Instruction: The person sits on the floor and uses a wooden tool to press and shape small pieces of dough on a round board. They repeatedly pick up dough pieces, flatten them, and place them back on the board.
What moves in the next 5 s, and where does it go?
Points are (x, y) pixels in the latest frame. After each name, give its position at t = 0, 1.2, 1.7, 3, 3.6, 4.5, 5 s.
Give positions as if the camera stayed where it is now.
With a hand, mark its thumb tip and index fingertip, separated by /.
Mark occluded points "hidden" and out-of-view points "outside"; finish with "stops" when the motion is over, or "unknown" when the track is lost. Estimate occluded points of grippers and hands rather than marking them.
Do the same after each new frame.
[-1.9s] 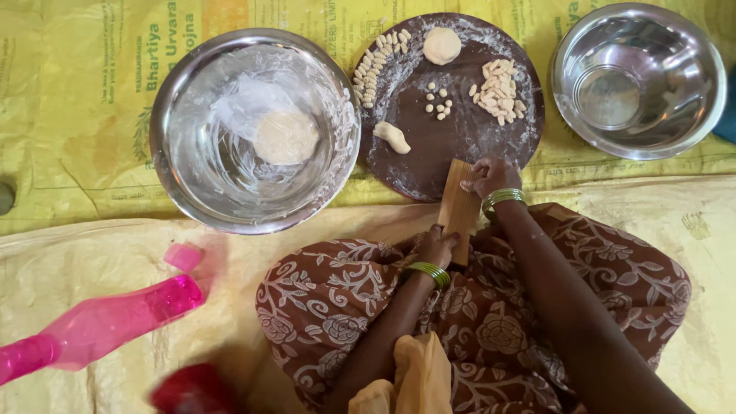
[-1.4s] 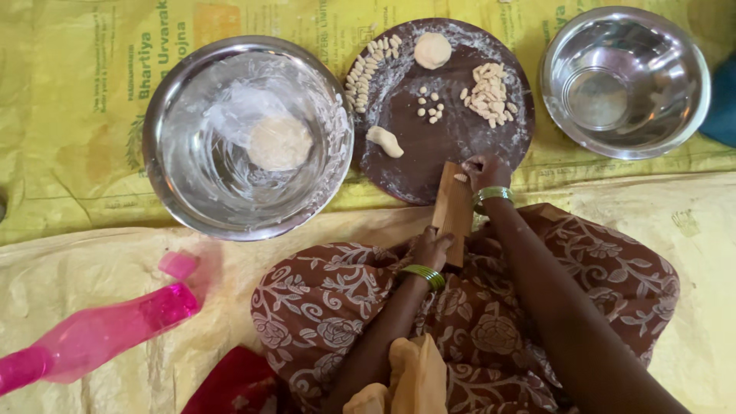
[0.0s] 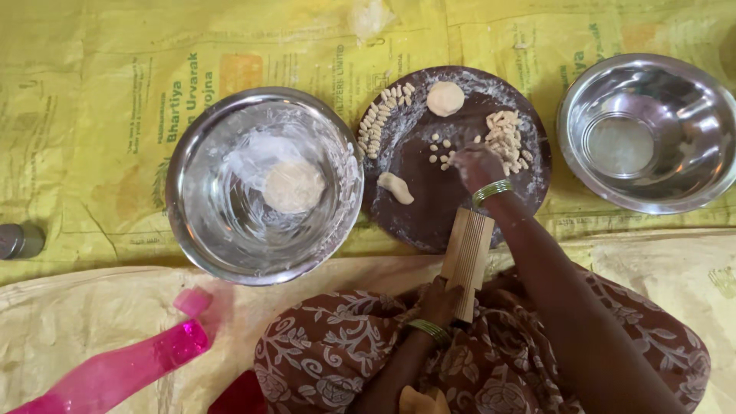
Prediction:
small dough piece: (444, 167) (475, 244) (477, 231) (507, 140) hidden hidden hidden
small dough piece: (452, 153) (452, 153) (452, 153) (452, 153) (471, 183) (475, 239) (479, 225)
right hand: (464, 160)/(457, 158) (472, 243)/(475, 241) (473, 230)/(479, 223) (511, 146)/(508, 137) (473, 182)/(472, 180) (474, 237)/(480, 231) (483, 219)/(485, 215)

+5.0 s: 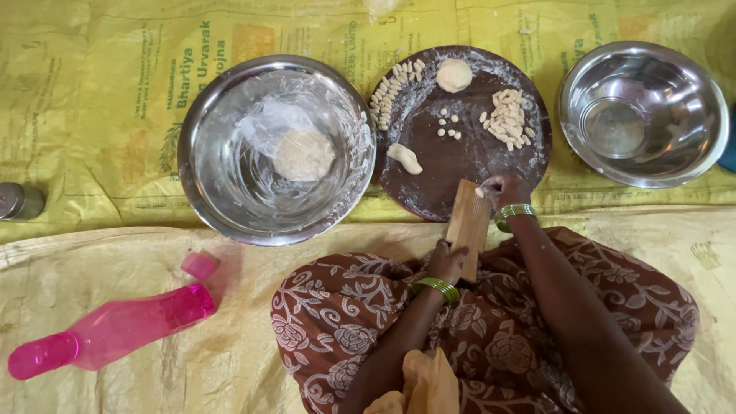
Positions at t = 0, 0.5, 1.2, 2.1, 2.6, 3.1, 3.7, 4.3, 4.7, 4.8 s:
small dough piece: (480, 192) (500, 175) (525, 120) hidden hidden hidden hidden hidden hidden hidden
small dough piece: (458, 136) (458, 136) (458, 136) (479, 176) (480, 208) (480, 193) (483, 184) (530, 123) hidden hidden
right hand: (484, 187)/(486, 183) (503, 167)/(499, 165) (532, 117)/(530, 108) (480, 178)/(481, 175) (477, 208)/(483, 203) (480, 189)/(487, 184) (486, 179)/(486, 178) (533, 119)/(529, 116) (453, 132)/(451, 127) (452, 139)/(452, 135)

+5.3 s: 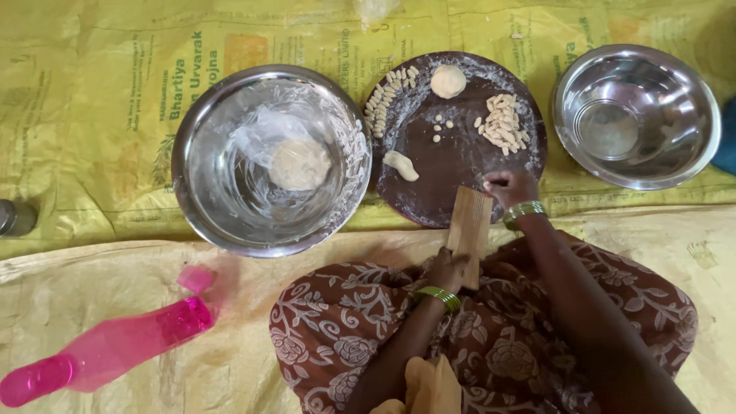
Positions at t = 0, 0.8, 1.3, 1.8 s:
small dough piece: (488, 184) (473, 214) (473, 206) (476, 199)
right hand: (485, 183)/(485, 181) (470, 213)/(477, 210) (474, 201)/(478, 195) (479, 190)/(481, 188)

